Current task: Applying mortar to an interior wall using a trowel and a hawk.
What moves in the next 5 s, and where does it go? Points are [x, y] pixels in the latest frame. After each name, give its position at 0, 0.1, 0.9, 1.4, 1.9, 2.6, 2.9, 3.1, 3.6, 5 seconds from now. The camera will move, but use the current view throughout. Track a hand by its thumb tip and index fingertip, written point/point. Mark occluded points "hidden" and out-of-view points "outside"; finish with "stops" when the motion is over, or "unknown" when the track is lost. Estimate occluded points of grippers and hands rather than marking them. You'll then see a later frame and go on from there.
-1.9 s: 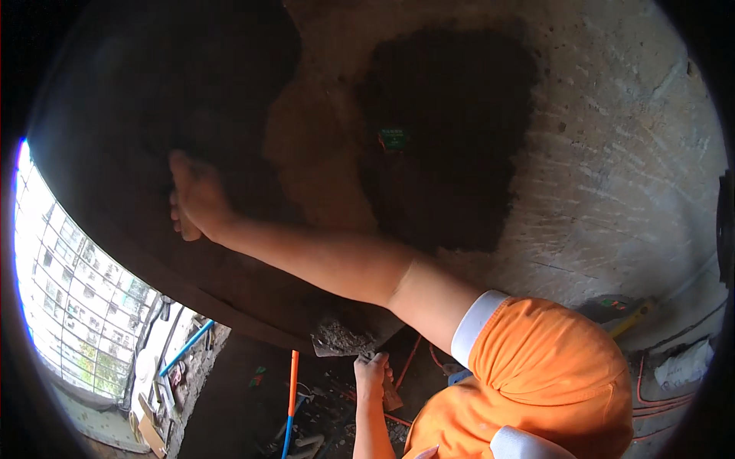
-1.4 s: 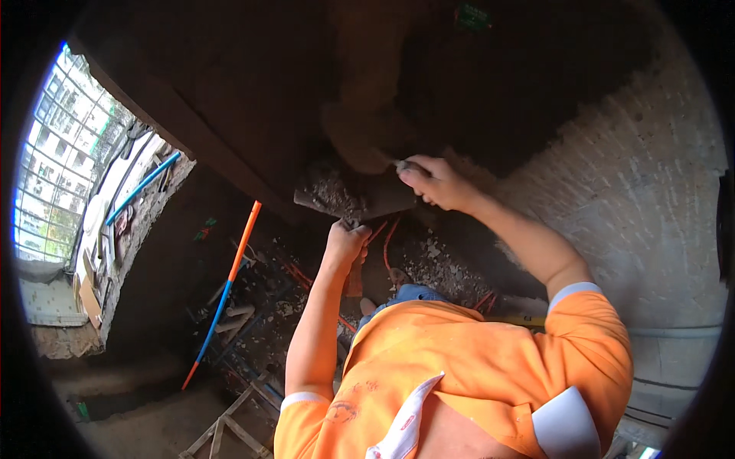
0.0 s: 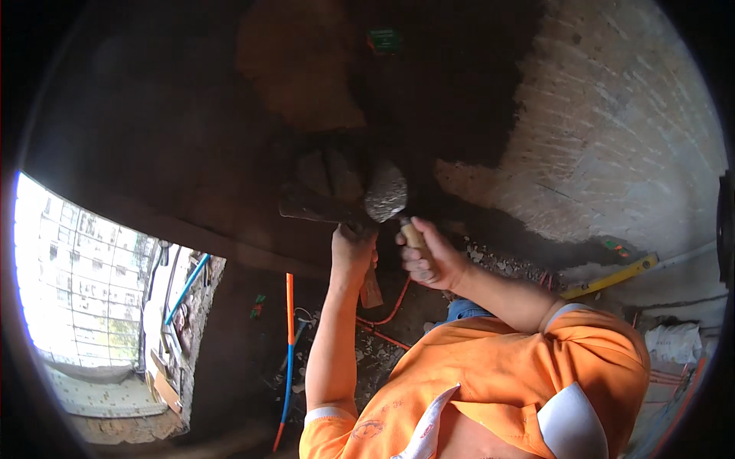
pointed steel trowel with wooden handle: [388, 201] [388, 195] [293, 3] [224, 1] [307, 27] outside outside [193, 13] [266, 34] [243, 24]
square mortar hawk with handle: [331, 189] [348, 190] [353, 215] [356, 206] [359, 211] [343, 226] [353, 223] [348, 230] [358, 229] [360, 222]
left hand: [373, 228]/[372, 239] [386, 235]/[385, 243] [375, 258]/[371, 264] [379, 250]/[373, 257] [382, 252]/[377, 261] [377, 257]/[370, 266] [387, 250]/[381, 260] [377, 265]/[372, 273] [382, 267]/[377, 274] [387, 260]/[382, 266]
right hand: [416, 218]/[403, 241] [410, 213]/[392, 234] [302, 27]/[304, 37] [240, 13]/[252, 20] [323, 43]/[320, 54] [212, 8]/[198, 29] outside [201, 22]/[188, 38] [272, 56]/[271, 77] [250, 41]/[252, 67]

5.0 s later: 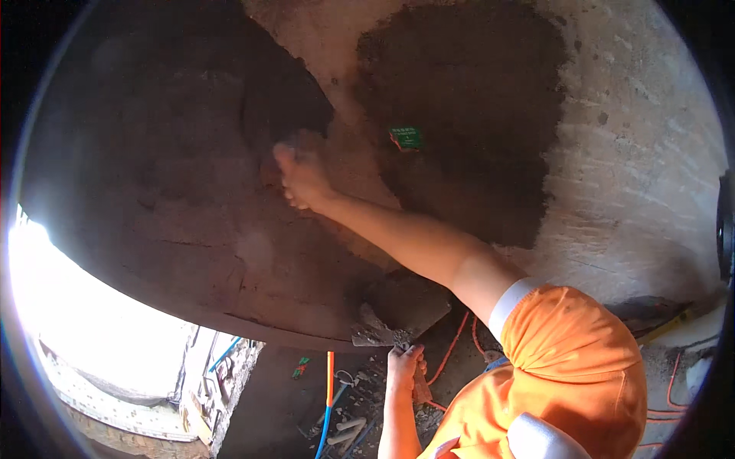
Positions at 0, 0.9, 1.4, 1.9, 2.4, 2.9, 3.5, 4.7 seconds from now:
pointed steel trowel with wooden handle: [269, 129] [407, 306] [399, 272] [394, 277] [286, 168] [199, 217] [262, 198] [237, 283]
square mortar hawk with handle: [397, 312] [381, 313] [385, 307] [379, 286] [380, 331] [359, 345] [373, 341] [368, 341]
left hand: [422, 346]/[417, 352] [414, 335]/[410, 341] [426, 329]/[422, 341] [401, 321]/[413, 323] [417, 344]/[413, 350] [397, 353]/[392, 356] [410, 354]/[404, 359] [402, 354]/[400, 360]
right hand: [278, 148]/[284, 173] [451, 329]/[445, 314] [427, 308]/[431, 297] [421, 300]/[408, 325] [290, 186]/[282, 215] [200, 236]/[203, 258] [267, 219]/[266, 239] [270, 293]/[281, 320]

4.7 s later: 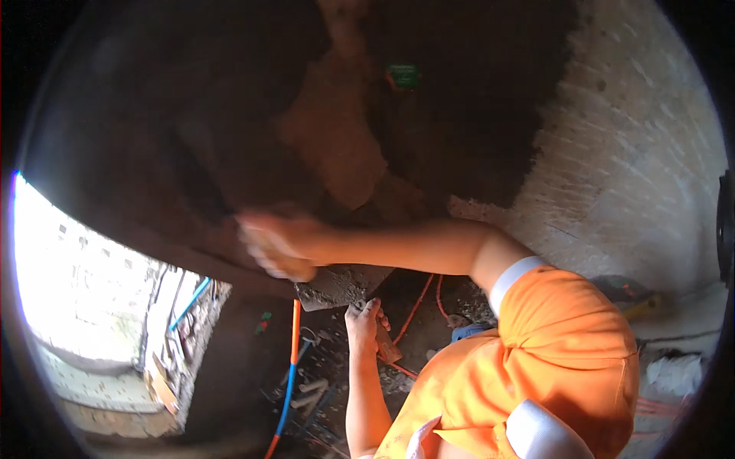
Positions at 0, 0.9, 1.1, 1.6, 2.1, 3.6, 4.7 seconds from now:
pointed steel trowel with wooden handle: [209, 197] [422, 245] [428, 265] [410, 336] [386, 378] [369, 388] [381, 264]
square mortar hawk with handle: [341, 285] [328, 358] [358, 407] [430, 430] [432, 398] [380, 392] [382, 282]
left hand: [377, 301]/[375, 308] [378, 366]/[379, 372] [394, 400]/[397, 405] [455, 424]/[458, 428] [449, 402]/[452, 404] [402, 395]/[406, 401] [418, 302]/[418, 312]
right hand: [245, 210]/[253, 245] [433, 240]/[446, 240] [439, 258]/[448, 253] [419, 323]/[418, 318] [383, 366]/[383, 365] [392, 389]/[387, 383] [416, 288]/[419, 280]

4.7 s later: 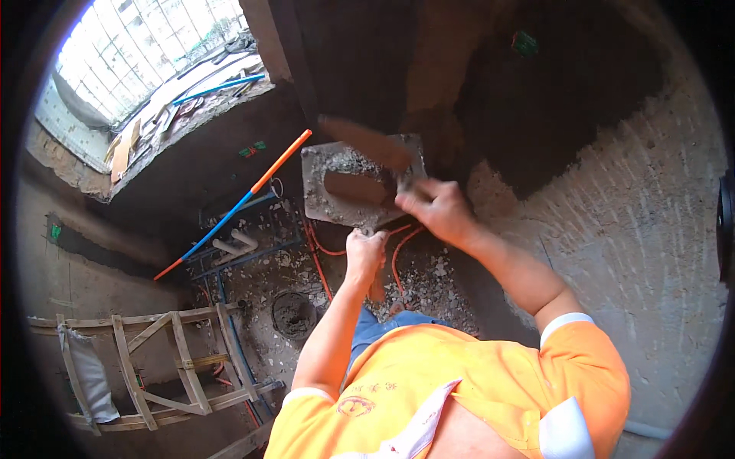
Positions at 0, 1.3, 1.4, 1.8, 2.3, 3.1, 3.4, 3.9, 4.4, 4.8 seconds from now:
pointed steel trowel with wooden handle: [379, 149] outside outside outside [384, 25] outside outside [431, 137] [450, 90] [453, 65]
square mortar hawk with handle: [361, 184] [386, 124] [386, 120] [383, 122] [385, 124] [390, 119] [392, 124] [388, 128] [410, 123] [429, 110]
left hand: [386, 230]/[380, 241] [417, 155]/[412, 162] [419, 151]/[414, 158] [416, 153]/[413, 161] [416, 160]/[410, 168] [419, 155]/[415, 161] [418, 160]/[415, 167] [415, 166]/[410, 174] [420, 169]/[414, 170] [424, 150]/[414, 153]
right hand: [402, 200]/[409, 196] outside outside [394, 6]/outside [417, 42]/[429, 36] [399, 19]/[413, 19] outside [463, 145]/[476, 140] [470, 131]/[481, 135] [488, 83]/[502, 75]

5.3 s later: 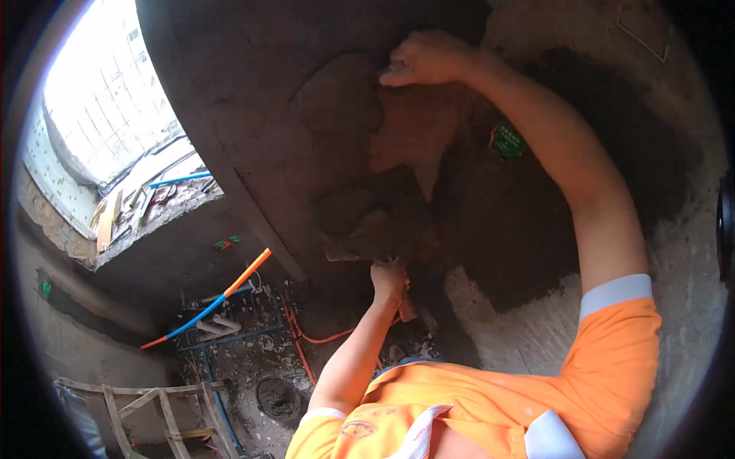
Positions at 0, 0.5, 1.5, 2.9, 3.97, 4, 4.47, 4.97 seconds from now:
pointed steel trowel with wooden handle: [354, 60] [367, 88] [389, 137] outside [367, 221] [373, 220] [384, 177] [394, 54]
square mortar hawk with handle: [370, 218] [370, 215] [373, 237] [372, 222] [351, 252] [349, 250] [376, 240] [368, 219]
left hand: [402, 257]/[400, 265] [406, 248]/[405, 257] [399, 269]/[394, 275] [398, 269]/[392, 275] [366, 296]/[359, 291] [362, 294]/[355, 290] [383, 286]/[376, 285] [400, 257]/[396, 267]
right hand: [386, 80]/[402, 66] outside [412, 164]/[419, 159] [449, 2]/[468, 8] [399, 258]/[403, 234] [403, 260]/[407, 235] [412, 188]/[425, 177] [417, 96]/[436, 95]

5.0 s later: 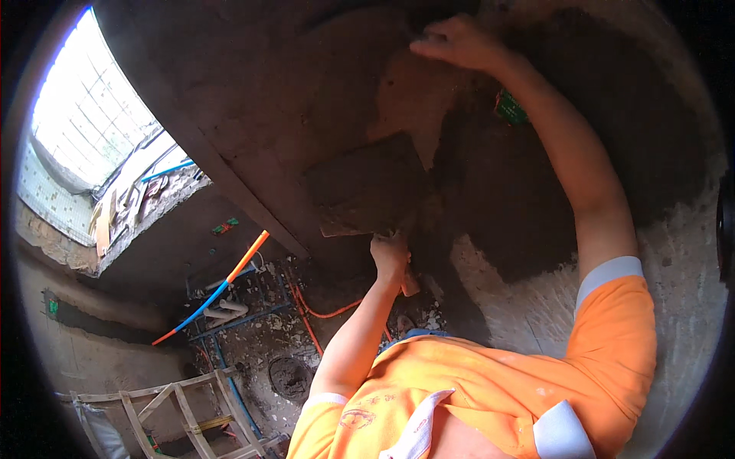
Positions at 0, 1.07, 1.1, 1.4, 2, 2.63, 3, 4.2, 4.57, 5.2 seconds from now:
pointed steel trowel with wooden handle: [385, 16] [313, 209] [311, 214] [334, 259] [339, 401] [320, 386] [320, 352] [309, 362] [316, 357] [304, 371]
square mortar hawk with handle: [367, 189] [313, 275] [310, 283] [305, 310] [314, 421] [326, 415] [324, 386] [340, 374] [314, 356] [360, 392]
left hand: [403, 228]/[399, 238] [359, 291]/[359, 300] [353, 298]/[354, 307] [342, 303]/[345, 305] [335, 404]/[337, 403] [339, 393]/[341, 389] [337, 369]/[340, 367] [357, 378]/[360, 384] [336, 364]/[338, 368] [374, 394]/[377, 399]
right hand: [413, 58]/[433, 57] [346, 223]/[362, 222] [344, 227]/[360, 227] [354, 268]/[360, 264] [351, 397]/[362, 405] [326, 377]/[325, 375] [327, 343]/[327, 340] [318, 356]/[319, 353] [319, 349]/[314, 347] [316, 371]/[318, 369]

